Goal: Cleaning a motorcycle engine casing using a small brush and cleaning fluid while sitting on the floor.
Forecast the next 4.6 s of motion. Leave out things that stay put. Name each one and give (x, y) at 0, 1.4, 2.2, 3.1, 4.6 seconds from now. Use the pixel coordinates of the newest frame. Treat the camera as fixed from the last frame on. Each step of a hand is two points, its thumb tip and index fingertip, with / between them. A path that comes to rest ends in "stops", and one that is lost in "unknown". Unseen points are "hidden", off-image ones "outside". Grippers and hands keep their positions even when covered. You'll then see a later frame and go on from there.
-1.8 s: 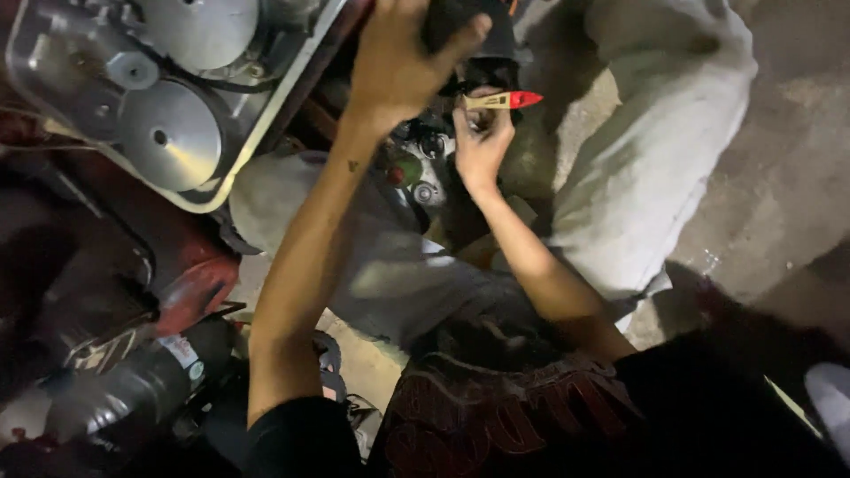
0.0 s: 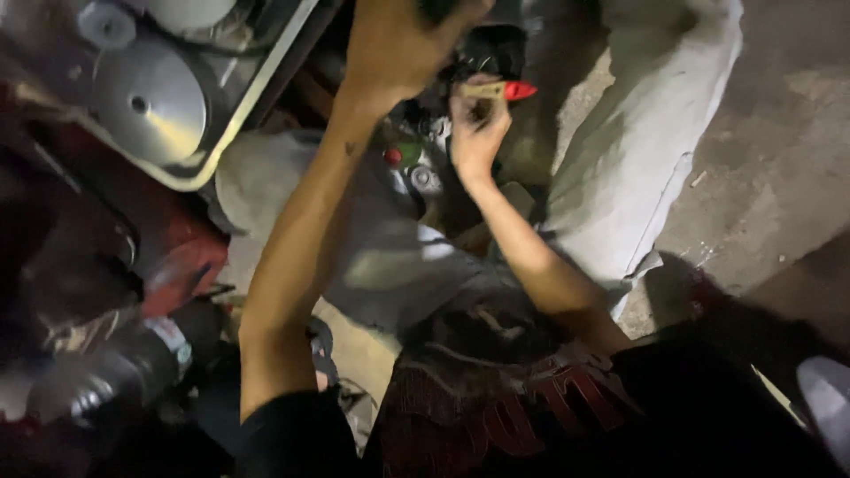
small brush with red-tipped wooden handle: (499, 90) (486, 98) (497, 101) (504, 115) (493, 116)
black motorcycle engine casing: (473, 61) (469, 65) (487, 62) (499, 68) (484, 77)
left hand: (478, 0)/outside (478, 5)/outside (499, 8)/(472, 0) (515, 11)/outside (508, 20)/outside
right hand: (455, 92)/(467, 83) (448, 99)/(455, 90) (445, 96)/(452, 95) (466, 119)/(472, 116) (457, 116)/(464, 117)

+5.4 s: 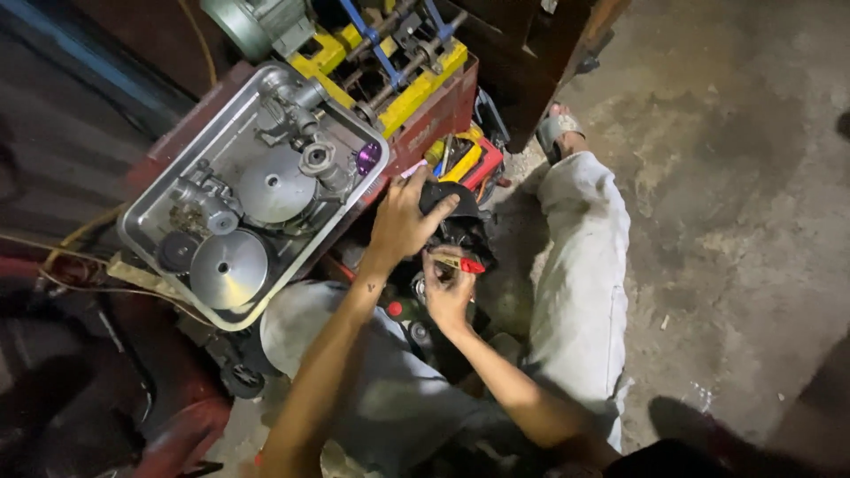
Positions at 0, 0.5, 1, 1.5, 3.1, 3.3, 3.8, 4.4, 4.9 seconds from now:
black motorcycle engine casing: (449, 236) (456, 229) (462, 225) (466, 229) (438, 240) (439, 229) (438, 227) (448, 224) (449, 224)
left hand: (458, 201)/(438, 180) (463, 203)/(442, 183) (464, 201)/(444, 182) (466, 204)/(447, 183) (448, 189)/(426, 165) (450, 189)/(427, 165) (445, 190)/(421, 170) stops
right hand: (425, 255)/(431, 254) (429, 250)/(434, 248) (432, 250)/(437, 248) (435, 250)/(440, 251) (440, 267)/(442, 262) (427, 250)/(431, 246) (441, 250)/(441, 243) (440, 251)/(435, 239) (441, 258)/(435, 241)

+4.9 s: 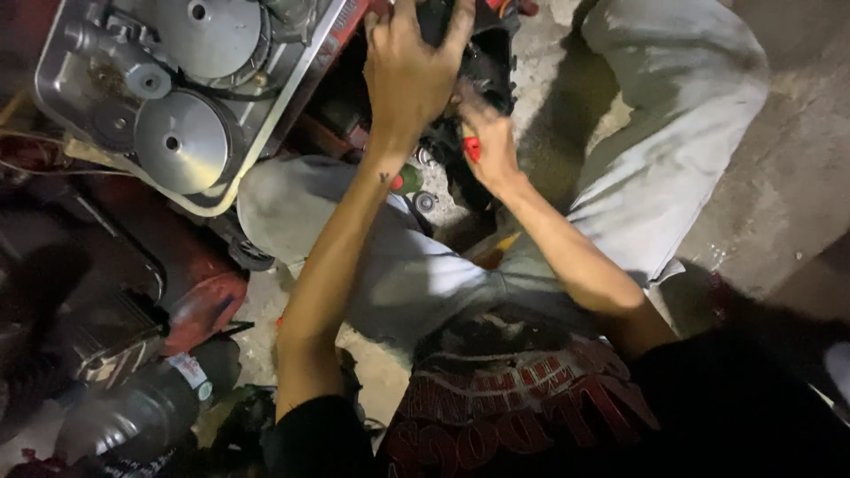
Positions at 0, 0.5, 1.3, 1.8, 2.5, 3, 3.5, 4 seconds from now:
small brush with red-tipped wooden handle: (469, 141) (490, 133) (499, 141) (490, 150) (491, 162) (494, 159) (500, 161) (493, 177)
black motorcycle engine casing: (473, 77) (463, 80) (471, 87) (468, 98) (475, 108) stops
left hand: (469, 13)/outside (485, 22)/(435, 7) (490, 39)/(445, 29) (488, 44)/(448, 26) (490, 64)/(459, 25) (476, 66)/(451, 35) (482, 78)/(456, 50) (482, 78)/(451, 34)
right hand: (456, 127)/(450, 104) (470, 140)/(466, 85) (480, 146)/(475, 105) (470, 155)/(469, 108) (469, 168)/(471, 126) (471, 163)/(468, 123) (475, 161)/(473, 129) (484, 161)/(479, 138)

